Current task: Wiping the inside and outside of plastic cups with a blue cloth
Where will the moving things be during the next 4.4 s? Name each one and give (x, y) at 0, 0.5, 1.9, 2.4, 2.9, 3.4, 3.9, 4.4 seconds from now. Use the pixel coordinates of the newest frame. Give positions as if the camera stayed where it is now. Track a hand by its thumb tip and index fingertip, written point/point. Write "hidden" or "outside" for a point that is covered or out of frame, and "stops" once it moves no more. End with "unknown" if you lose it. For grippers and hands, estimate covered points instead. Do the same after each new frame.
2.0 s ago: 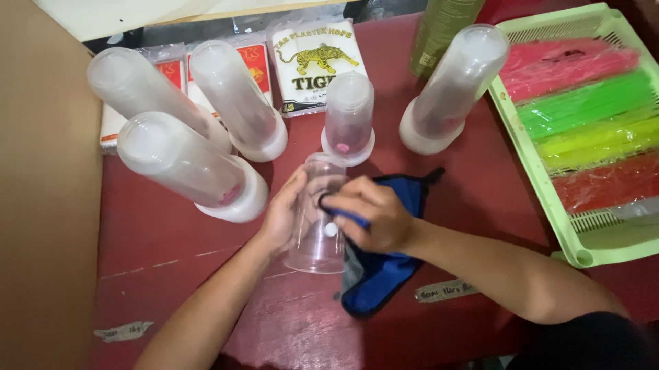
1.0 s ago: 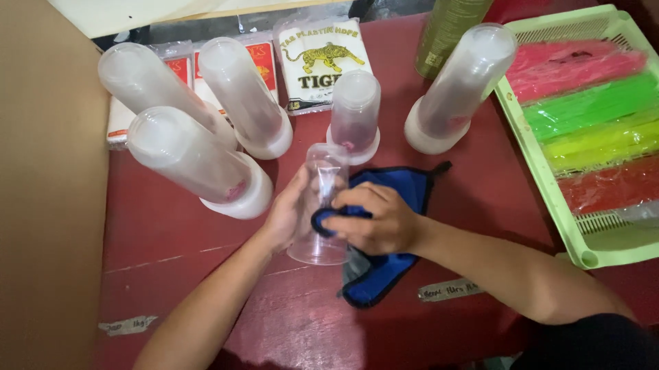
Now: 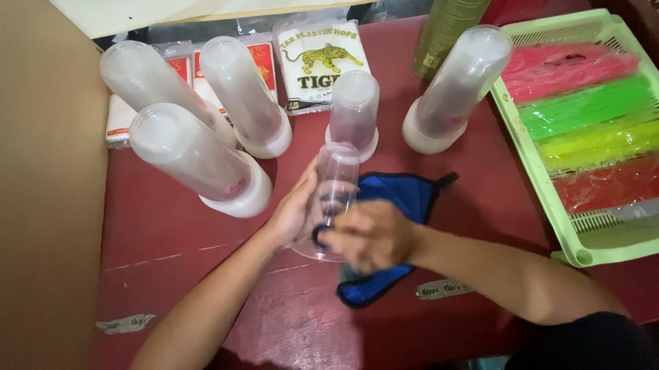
blue cloth with black trim: (389, 234) (392, 235) (389, 231) (394, 230) (389, 230) (391, 229) (399, 221) (394, 224)
left hand: (312, 173)/(324, 151) (318, 170)/(328, 148) (311, 173)/(321, 155) (310, 177)/(324, 162) (316, 178)/(318, 151) (314, 177)/(327, 156) (322, 184)/(338, 164) (324, 185)/(344, 168)
right hand: (340, 244)/(325, 242) (339, 204)/(331, 201) (341, 228)/(329, 222) (341, 224)/(333, 216) (337, 234)/(327, 230) (339, 245)/(328, 238) (346, 199)/(339, 191) (361, 167)/(354, 158)

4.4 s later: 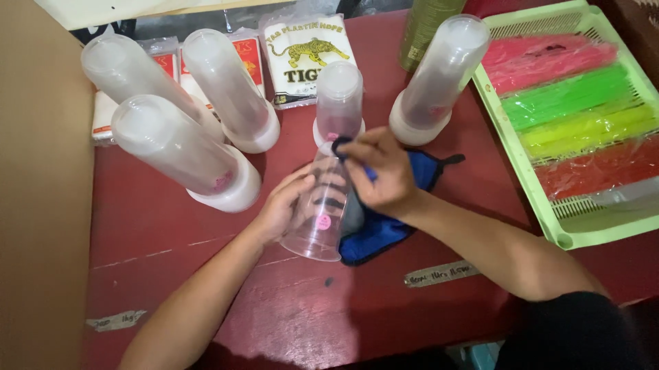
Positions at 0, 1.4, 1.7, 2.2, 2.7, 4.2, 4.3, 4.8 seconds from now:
clear plastic cup: (321, 203) (321, 199) (325, 196) (326, 204) (322, 194) (321, 197) (316, 192) (316, 188)
blue cloth with black trim: (381, 214) (385, 194) (387, 206) (383, 209) (383, 195) (392, 193) (388, 191) (385, 193)
left hand: (313, 177)/(333, 161) (307, 175)/(322, 156) (313, 179)/(327, 155) (317, 181)/(326, 152) (307, 171)/(321, 149) (308, 176)/(319, 160) (303, 169)/(315, 154) (300, 168)/(315, 149)
right hand: (348, 159)/(341, 149) (323, 224)/(312, 223) (347, 164)/(335, 155) (349, 158)/(342, 144) (324, 218)/(316, 213) (328, 215)/(322, 205) (325, 232)/(312, 222) (327, 243)/(314, 235)

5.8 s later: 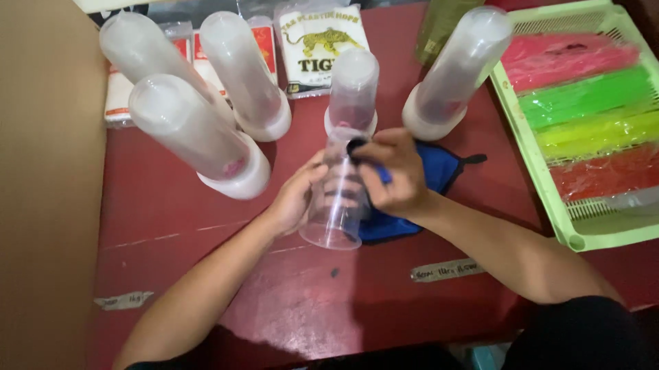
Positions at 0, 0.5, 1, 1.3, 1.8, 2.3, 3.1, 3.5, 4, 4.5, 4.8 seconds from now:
clear plastic cup: (339, 191) (337, 197) (329, 201) (326, 190) (331, 196) (334, 193) (333, 195) (331, 195) (324, 184) (320, 177) (339, 199)
blue cloth with black trim: (404, 195) (399, 202) (398, 202) (408, 182) (404, 195) (399, 198) (405, 195) (405, 190) (400, 186) (401, 186) (407, 199)
left hand: (327, 167)/(342, 149) (327, 170)/(338, 147) (320, 165)/(336, 154) (309, 162)/(331, 154) (317, 162)/(336, 158) (333, 177)/(338, 149) (314, 165)/(336, 146) (312, 161)/(335, 149) (301, 152)/(328, 146) (302, 156)/(317, 138) (327, 174)/(344, 151)
right hand: (363, 162)/(357, 152) (367, 148)/(360, 141) (354, 173)/(348, 168) (339, 195)/(330, 186) (359, 164)/(347, 147) (360, 164)/(349, 151) (360, 169)/(352, 158) (353, 187)/(343, 180) (336, 228)/(325, 220) (335, 219)/(322, 207) (367, 144)/(363, 130)

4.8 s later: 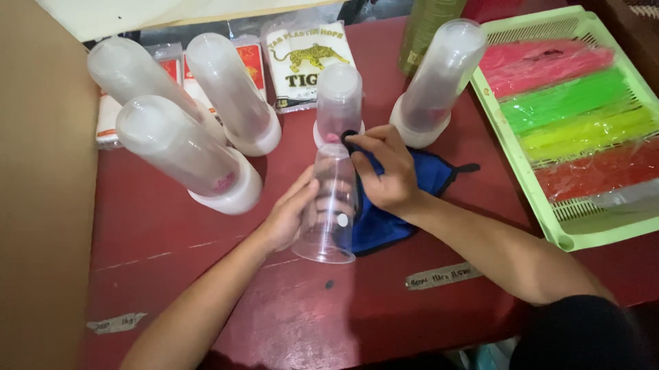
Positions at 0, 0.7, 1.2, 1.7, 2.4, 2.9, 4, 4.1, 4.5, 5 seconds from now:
clear plastic cup: (328, 206) (321, 204) (321, 208) (313, 212) (322, 216) (310, 207) (311, 197) (322, 195) stops
blue cloth with black trim: (395, 203) (393, 202) (383, 218) (386, 207) (382, 221) (383, 205) (378, 203) (379, 213) (363, 212) (365, 237)
left hand: (316, 181)/(332, 158) (314, 181)/(330, 166) (309, 179)/(331, 164) (300, 173)/(315, 163) (318, 191)/(338, 173) (302, 183)/(318, 151) (308, 178)/(301, 141) (337, 192)/(314, 137) (349, 219)/(325, 155) (353, 212)/(323, 161)
right hand: (354, 150)/(348, 137) (347, 169)/(342, 158) (355, 157)/(344, 149) (329, 228)/(317, 221) (347, 183)/(338, 163) (330, 217)/(325, 207) (333, 231)/(324, 220) (347, 177)/(345, 172) (333, 215)/(330, 193) (341, 200)/(332, 186)

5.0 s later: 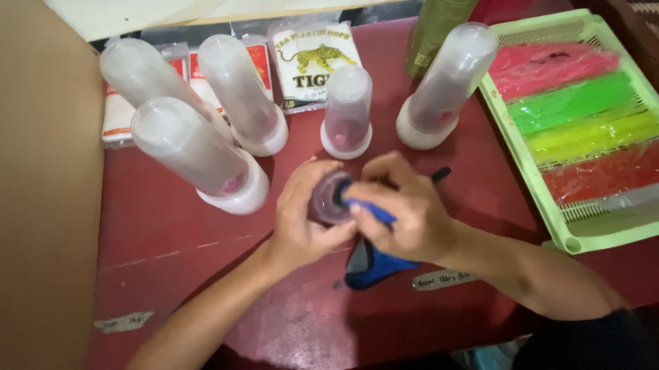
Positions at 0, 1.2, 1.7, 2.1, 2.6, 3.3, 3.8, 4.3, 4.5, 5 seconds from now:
clear plastic cup: (334, 199) (349, 192) (344, 188) (347, 195) (345, 196) (346, 203) (341, 200) (333, 186) (328, 187) (325, 185)
blue cloth with black trim: (378, 244) (394, 201) (397, 224) (386, 205) (395, 180) (402, 246) (382, 207) (378, 221) stops
left hand: (365, 218)/(337, 167) (379, 206)/(354, 160) (373, 198)/(354, 155) (370, 206)/(360, 167) (378, 202)/(361, 168) (380, 205)/(355, 168) (372, 209)/(347, 171) (368, 204)/(333, 150) (353, 194)/(322, 155) (346, 204)/(324, 151)
right hand: (355, 206)/(346, 193) (355, 216)/(346, 198) (361, 180)/(350, 171) (347, 211)/(341, 207) (350, 202)/(340, 201) (354, 187)/(333, 182) (351, 215)/(353, 215) (349, 207)/(336, 201) (349, 182)/(336, 168) (340, 218)/(330, 204)

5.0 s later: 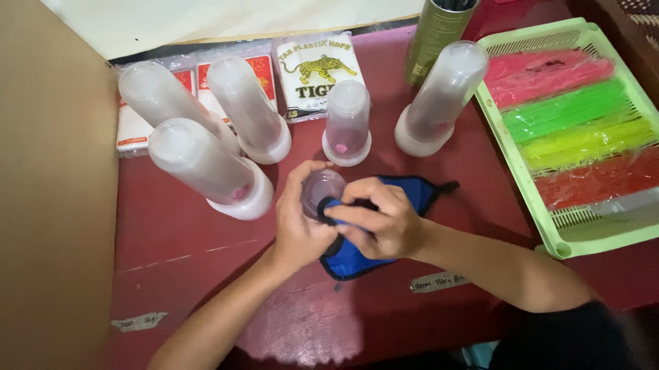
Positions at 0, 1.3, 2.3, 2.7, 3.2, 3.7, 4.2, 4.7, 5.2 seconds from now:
clear plastic cup: (324, 194) (324, 201) (333, 208) (329, 210) (337, 209) (332, 206) (331, 223) (332, 229) (328, 237)
blue cloth with black trim: (374, 230) (378, 216) (380, 236) (376, 244) (380, 236) (376, 254) (384, 252) (391, 238) (389, 248)
left hand: (345, 212)/(323, 163) (356, 207)/(318, 181) (366, 224)/(330, 194) (364, 221)/(326, 191) (368, 222)/(336, 192) (363, 225)/(332, 173) (354, 209)/(343, 161) (330, 185)/(339, 167) (311, 189)/(332, 182)
right hand: (339, 226)/(329, 213) (339, 203)/(331, 196) (343, 197)/(335, 191) (347, 178)/(342, 184) (350, 223)/(341, 215) (358, 220)/(351, 205) (358, 202)/(345, 192) (351, 173)/(344, 163) (338, 193)/(330, 181)

